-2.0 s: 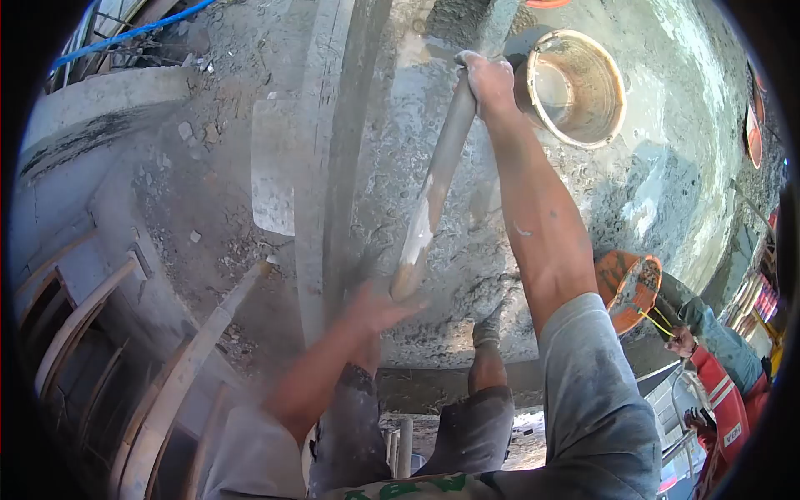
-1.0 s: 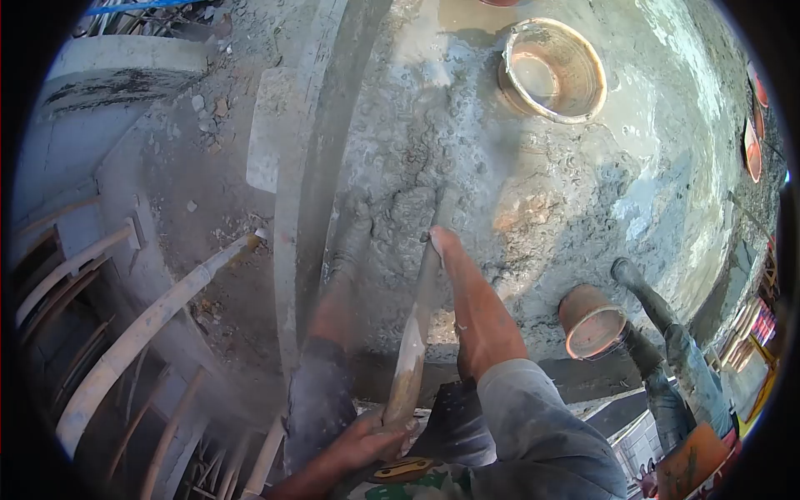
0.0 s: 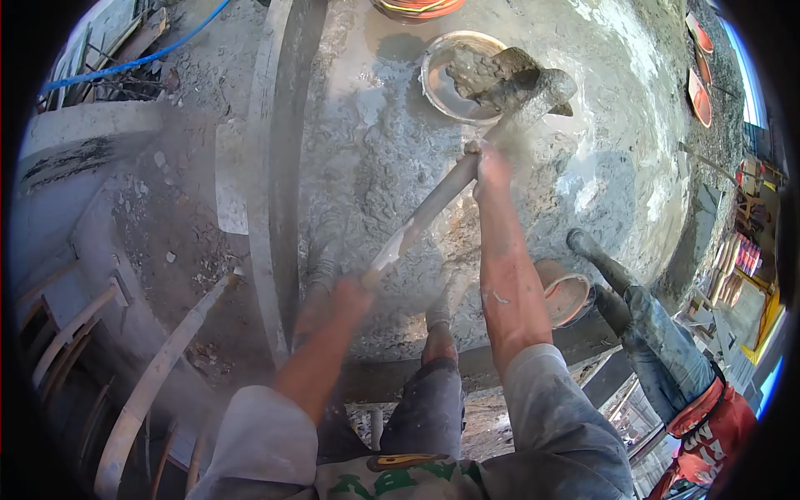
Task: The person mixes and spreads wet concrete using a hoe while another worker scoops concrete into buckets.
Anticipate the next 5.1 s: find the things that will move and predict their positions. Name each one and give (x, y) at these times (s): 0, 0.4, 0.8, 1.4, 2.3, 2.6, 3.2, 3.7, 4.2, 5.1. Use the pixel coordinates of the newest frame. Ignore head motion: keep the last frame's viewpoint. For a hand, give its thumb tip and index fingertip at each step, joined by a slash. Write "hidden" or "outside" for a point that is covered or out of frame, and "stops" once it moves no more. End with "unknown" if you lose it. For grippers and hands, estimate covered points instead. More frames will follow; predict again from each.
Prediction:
wooden-handled hoe: (455, 182) (492, 253) (407, 246) (381, 247) (418, 321) (469, 294) (460, 172) (357, 213) (338, 290) (380, 221)
left hand: (375, 294)/(365, 276) (411, 356)/(395, 341) (437, 352)/(420, 347) (390, 369)/(385, 366) (426, 433)/(403, 428) (360, 497)/(349, 461) (442, 315)/(419, 305) (370, 331)/(371, 331) (360, 401)/(362, 402) (435, 334)/(437, 336)
right hand: (477, 144)/(471, 145) (516, 216)/(507, 217) (390, 210)/(396, 203) (382, 207)/(380, 211) (412, 278)/(409, 283) (497, 214)/(489, 218) (453, 133)/(450, 134) (362, 162)/(361, 165) (334, 247)/(333, 252) (361, 169)/(363, 176)

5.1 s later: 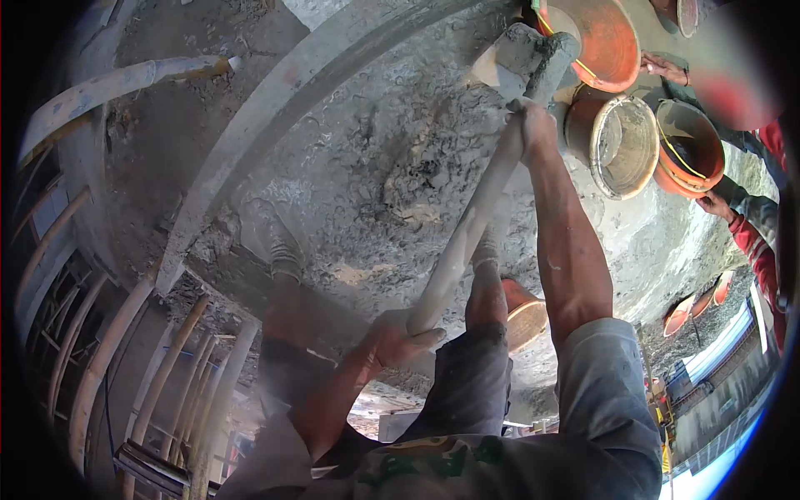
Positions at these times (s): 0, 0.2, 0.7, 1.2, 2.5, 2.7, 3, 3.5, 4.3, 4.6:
wooden-handled hoe: (499, 169) (483, 182) (363, 327) (482, 240) (610, 328) (590, 260) (582, 262) (389, 196) (392, 301) (571, 337)
left hand: (443, 336)/(430, 332) (426, 332)/(410, 326) (339, 465)/(321, 459) (417, 372)/(400, 364) (437, 461)/(430, 430) (451, 330)/(443, 306) (437, 358)/(423, 322) (343, 363)/(338, 358) (395, 465)/(374, 450) outside
right hand: (518, 103)/(509, 108) (501, 126)/(493, 130) (377, 267)/(372, 270) (506, 185)/(496, 189) (640, 276)/(630, 271) (626, 235)/(620, 233) (631, 232)/(617, 227) (415, 138)/(411, 141) (389, 239)/(386, 244) (573, 252)/(560, 250)

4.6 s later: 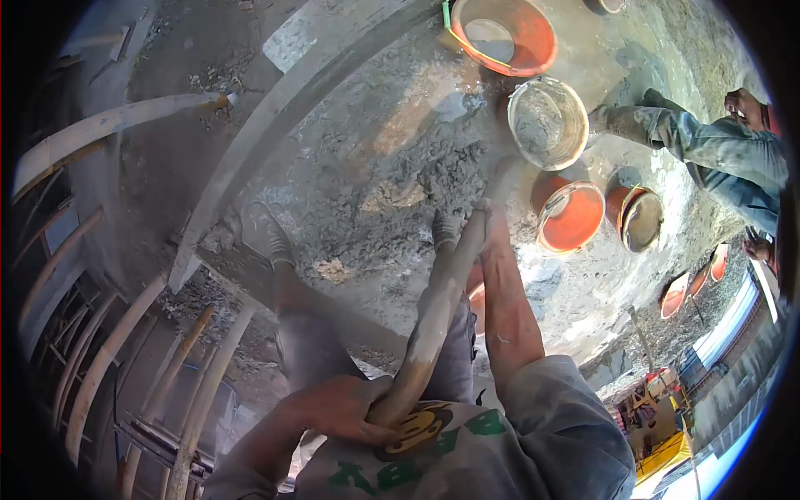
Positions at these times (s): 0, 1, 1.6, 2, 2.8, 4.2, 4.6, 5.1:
wooden-handled hoe: (465, 250) (410, 180) (346, 269) (339, 283) (483, 123) (402, 226) (450, 195) (385, 264)
left hand: (399, 440)/(385, 399) (370, 312)/(363, 302) (310, 356)/(301, 367) (315, 366)/(311, 372) (403, 229)/(391, 209) (332, 319)/(321, 305) (400, 290)/(389, 286) (330, 357)/(317, 356)
right hand: (481, 202)/(473, 204) (425, 128)/(419, 132) (364, 243)/(362, 247) (346, 255)/(343, 259) (506, 88)/(499, 91) (420, 202)/(418, 204) (471, 156)/(466, 158) (404, 240)/(402, 242)

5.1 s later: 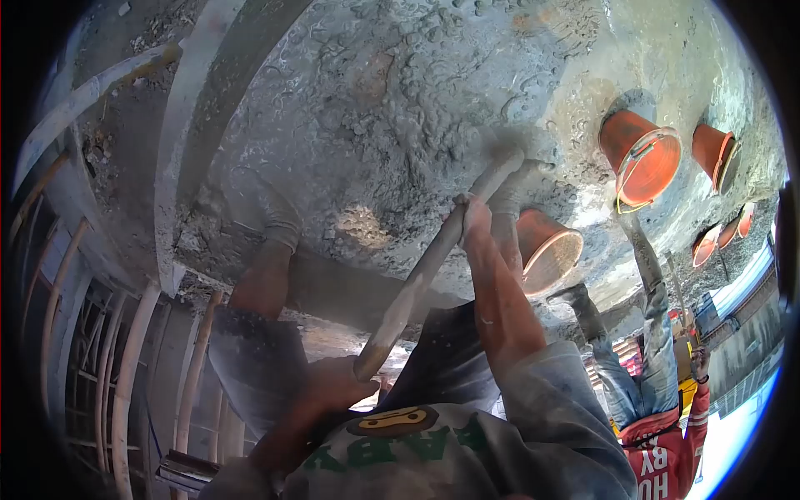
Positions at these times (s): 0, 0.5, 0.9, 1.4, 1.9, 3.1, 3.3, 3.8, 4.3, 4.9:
wooden-handled hoe: (442, 244) (416, 259) (423, 262) (686, 173) (582, 141) (340, 257) (365, 257) (661, 168) (586, 132) (310, 177)
left hand: (385, 402)/(362, 389) (382, 423)/(353, 414) (446, 459)/(414, 443) (457, 417)/(439, 376) (424, 305)/(404, 271) (338, 429)/(327, 428) (363, 466)/(339, 453) (395, 421)/(370, 391) (395, 326)/(370, 284) (279, 387)/(280, 367)
right hand: (460, 197)/(458, 200) (429, 209)/(423, 212) (415, 205)/(410, 210) (711, 83)/(692, 76) (641, 64)/(624, 59) (347, 201)/(344, 207) (368, 190)/(365, 197) (685, 69)/(664, 62) (652, 47)/(636, 45) (341, 110)/(339, 115)

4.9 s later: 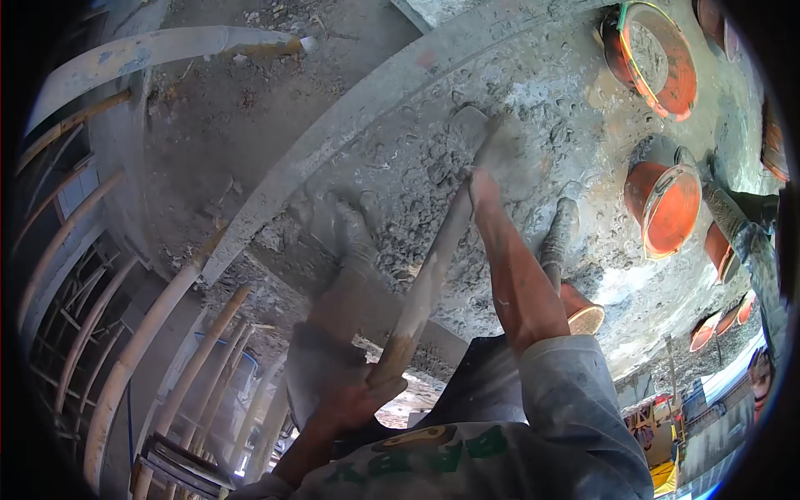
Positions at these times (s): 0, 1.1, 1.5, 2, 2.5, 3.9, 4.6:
wooden-handled hoe: (454, 225) (625, 317) (662, 196) (699, 348) (678, 339) (493, 413) (536, 376)
left hand: (400, 397)/(392, 381) outside (490, 294)/(486, 260) (495, 490)/(488, 461) unknown
right hand: (467, 172)/(462, 174) (605, 223)/(598, 225) (702, 165)/(697, 161) (729, 282)/(724, 281) (699, 350)/(700, 338) (450, 434)/(450, 421) (504, 412)/(500, 394)

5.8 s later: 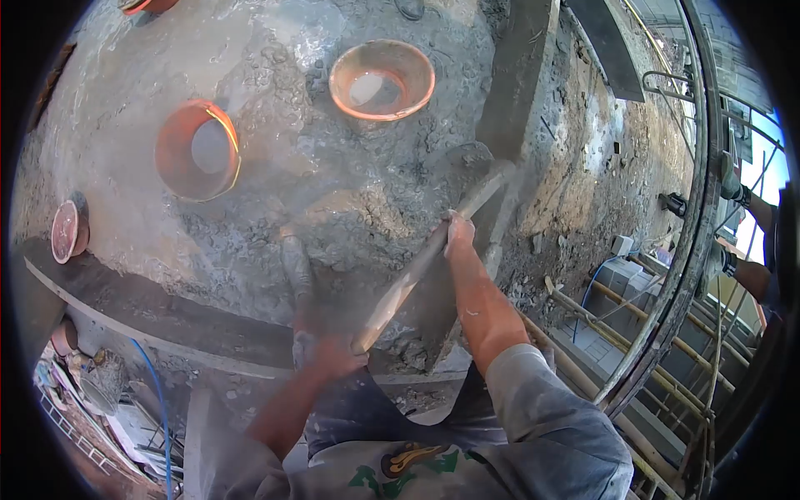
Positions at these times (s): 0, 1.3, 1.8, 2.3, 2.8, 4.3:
wooden-handled hoe: (431, 250) (418, 276) (399, 280) (399, 197) (342, 254) (394, 257)
left hand: (366, 360)/(350, 344) (436, 355)/(432, 362) (391, 420)/(372, 403) (341, 290)/(333, 277) (300, 347)/(286, 335) (436, 342)/(421, 338)
right hand: (448, 212)/(448, 215) (410, 244)/(407, 247) (401, 233)/(398, 236) (411, 167)/(412, 162) (353, 226)/(350, 229) (381, 241)/(382, 243)

